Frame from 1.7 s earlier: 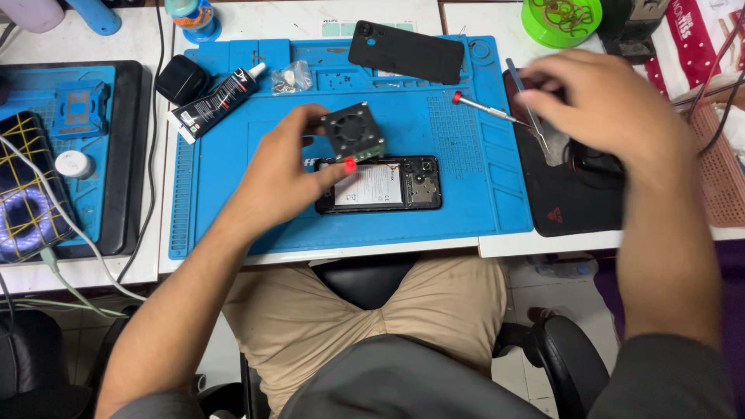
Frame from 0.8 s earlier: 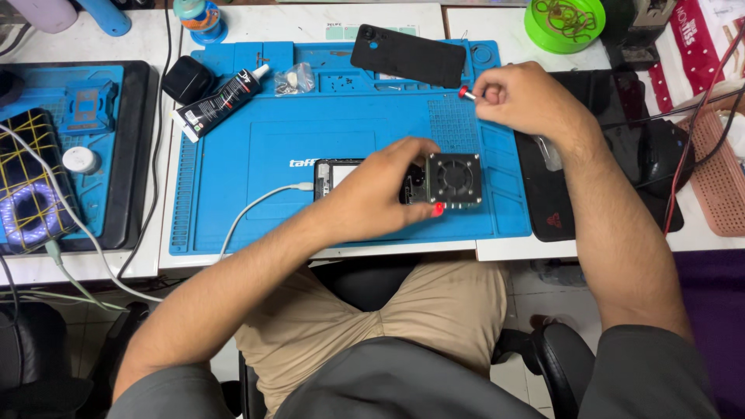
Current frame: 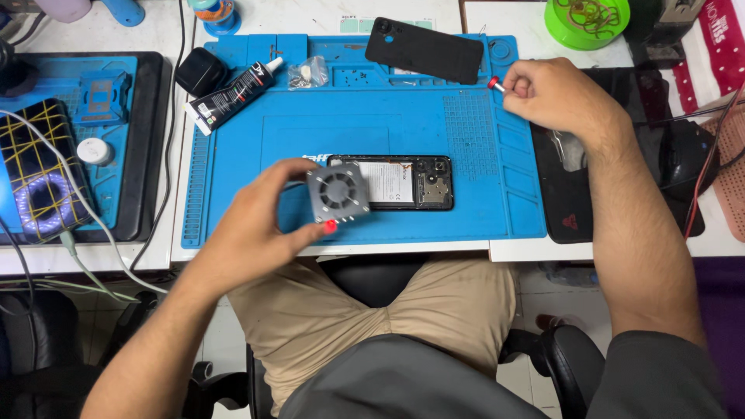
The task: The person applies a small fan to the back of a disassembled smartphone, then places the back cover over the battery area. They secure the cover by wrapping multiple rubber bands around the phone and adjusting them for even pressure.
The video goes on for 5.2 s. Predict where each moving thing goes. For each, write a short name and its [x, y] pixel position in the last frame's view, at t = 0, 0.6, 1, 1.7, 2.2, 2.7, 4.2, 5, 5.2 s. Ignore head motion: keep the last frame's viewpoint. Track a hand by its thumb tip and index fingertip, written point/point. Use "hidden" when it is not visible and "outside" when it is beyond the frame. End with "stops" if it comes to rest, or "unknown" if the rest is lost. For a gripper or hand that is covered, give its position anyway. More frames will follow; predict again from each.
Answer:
small square black fan with red switch: [338, 192] [339, 133] [428, 129] [473, 205] [343, 202] [291, 138] [311, 156] [459, 150] [478, 174]
left hand: [326, 229]/[313, 165] [333, 174]/[315, 116] [414, 165]/[408, 106] [443, 237]/[456, 173] [332, 239]/[317, 173] [297, 180]/[263, 126] [314, 191]/[281, 145] [447, 186]/[433, 125] [459, 210]/[455, 146]

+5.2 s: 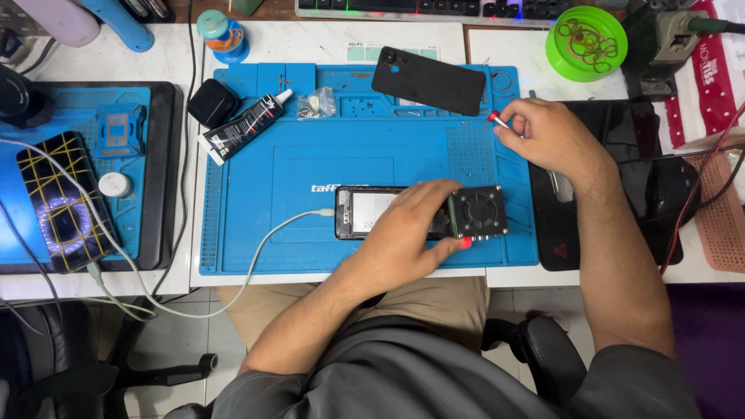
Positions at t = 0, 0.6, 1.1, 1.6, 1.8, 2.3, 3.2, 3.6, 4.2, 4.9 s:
small square black fan with red switch: [477, 212] [350, 226] [340, 182] [455, 194] [474, 208] [424, 233] [376, 174] [448, 183] [459, 229] [322, 197]
left hand: [458, 246]/[456, 184] [349, 258]/[322, 207] [348, 214]/[311, 173] [445, 228]/[431, 173] [457, 242]/[451, 185] [408, 265]/[400, 208] [380, 206]/[346, 162] [440, 219]/[421, 165] [442, 261]/[434, 203] [329, 231]/[293, 186]

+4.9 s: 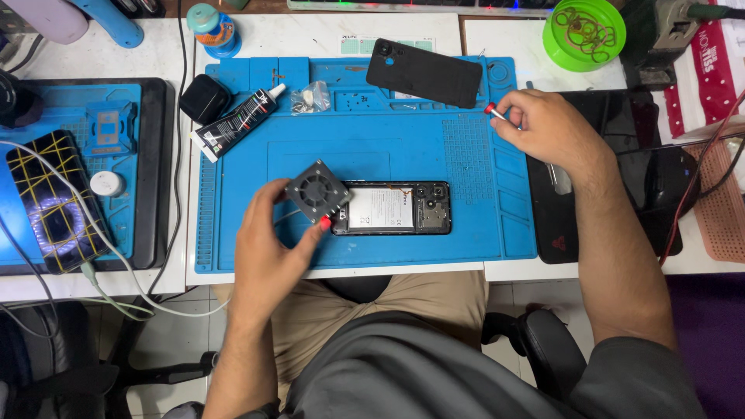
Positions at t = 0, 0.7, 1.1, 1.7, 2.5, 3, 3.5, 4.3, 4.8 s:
small square black fan with red switch: [319, 192] [422, 174] [439, 177] [279, 140] [273, 150] stops
black phone back cover: [424, 72] [424, 72] [424, 72] [416, 71] [436, 112] [398, 140] [398, 203] [398, 207] [397, 210]
silver screwdriver with red cap: [499, 115] [502, 117] [519, 125] stops
left hand: [326, 226]/[289, 181] [417, 208]/[393, 155] [436, 215]/[412, 159] [289, 176]/[255, 128] [400, 191]/[383, 96] [362, 197]/[376, 139] [364, 237]/[386, 197] [369, 238]/[385, 207] [369, 239]/[385, 209]
right hand: [496, 128]/[502, 118] [494, 124]/[503, 109] [453, 213]/[434, 132] [422, 120]/[425, 60] [434, 164]/[445, 54] [430, 183]/[452, 82] [439, 241]/[441, 170] [443, 243]/[439, 196] [440, 246]/[440, 187]

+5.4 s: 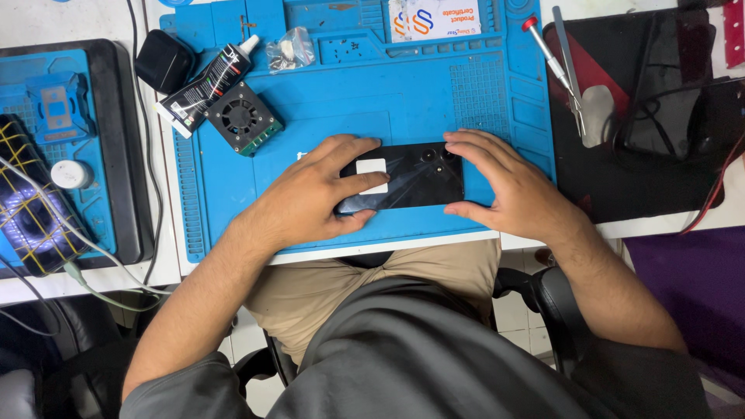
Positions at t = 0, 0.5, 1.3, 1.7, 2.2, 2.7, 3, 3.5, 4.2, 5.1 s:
white charging cable: [239, 232] [239, 232] [239, 232] [239, 232] [239, 232] [239, 232] [239, 232] [264, 216] [300, 195] [208, 233]
left hand: [367, 215]/[382, 180] [367, 216]/[382, 181] [367, 216]/[381, 181] [366, 217]/[382, 181] [346, 216]/[362, 182] [348, 219]/[365, 194] [347, 221]/[364, 194] [330, 212]/[333, 180] [307, 191]/[312, 178] [346, 182]/[318, 150]
right hand: [448, 215]/[447, 148] [449, 213]/[443, 164] [448, 212]/[443, 166] [448, 213]/[444, 167] [450, 205]/[448, 168] [441, 206]/[440, 164] [417, 209]/[415, 143] [381, 213]/[367, 139] [379, 218]/[369, 146] [460, 194]/[462, 144]

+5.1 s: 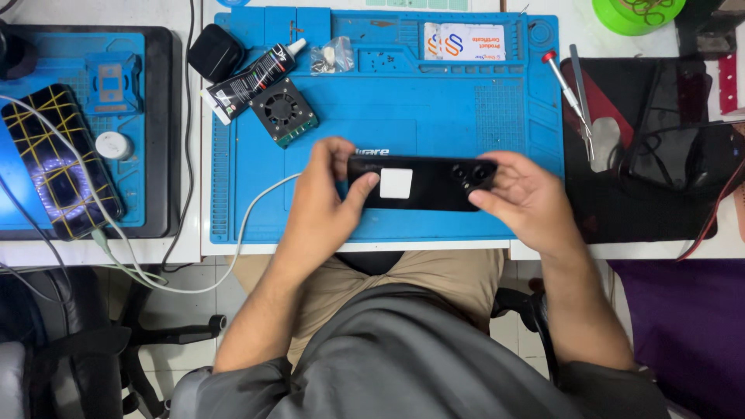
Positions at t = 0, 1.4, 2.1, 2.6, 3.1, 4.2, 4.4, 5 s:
black phone back cover: [421, 183] [398, 157] [406, 181] [426, 195] [434, 208] [447, 180] [453, 176] [392, 174]
smartphone body: [421, 183] [398, 157] [406, 181] [426, 195] [434, 208] [447, 180] [452, 176] [392, 174]
left hand: [375, 176]/[351, 145] [410, 189]/[399, 145] [404, 154]/[400, 117] [425, 170]/[422, 128] [435, 187]/[436, 150] [428, 185]/[428, 159] [393, 192]/[390, 166] [383, 165]/[354, 130]
right hand: [474, 199]/[478, 153] [475, 185]/[476, 191] [453, 198]/[464, 216] [470, 149]/[469, 181] [497, 161]/[488, 152] [485, 154]/[491, 143] [519, 162]/[515, 124] [485, 204]/[492, 187]

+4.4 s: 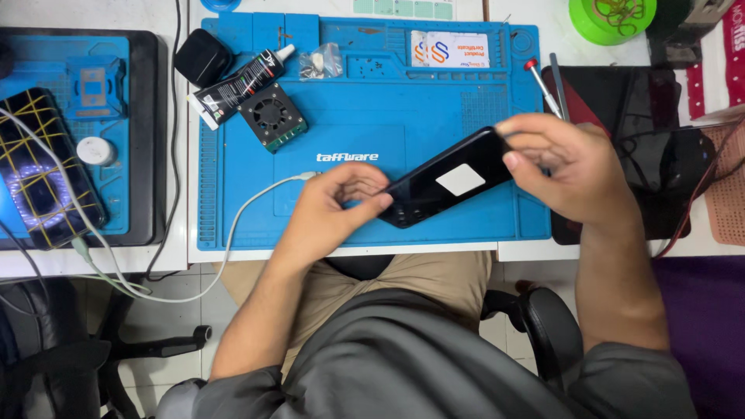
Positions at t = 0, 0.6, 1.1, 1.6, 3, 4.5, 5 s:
black phone back cover: [446, 178] [387, 176] [397, 172] [403, 170] [435, 218] [426, 169] [401, 179]
smartphone body: [446, 178] [387, 176] [397, 172] [403, 170] [435, 218] [426, 169] [401, 179]
left hand: [388, 194]/[385, 169] [379, 165]/[351, 132] [414, 162]/[382, 125] [415, 159]/[379, 118] [454, 213]/[435, 161] [340, 143]/[354, 122] [349, 156]/[354, 132]
right hand: [509, 164]/[505, 128] [477, 206]/[484, 189] [464, 212]/[483, 201] [454, 188]/[479, 162] [481, 191]/[488, 139] [524, 184]/[526, 153] [482, 188]/[484, 171]

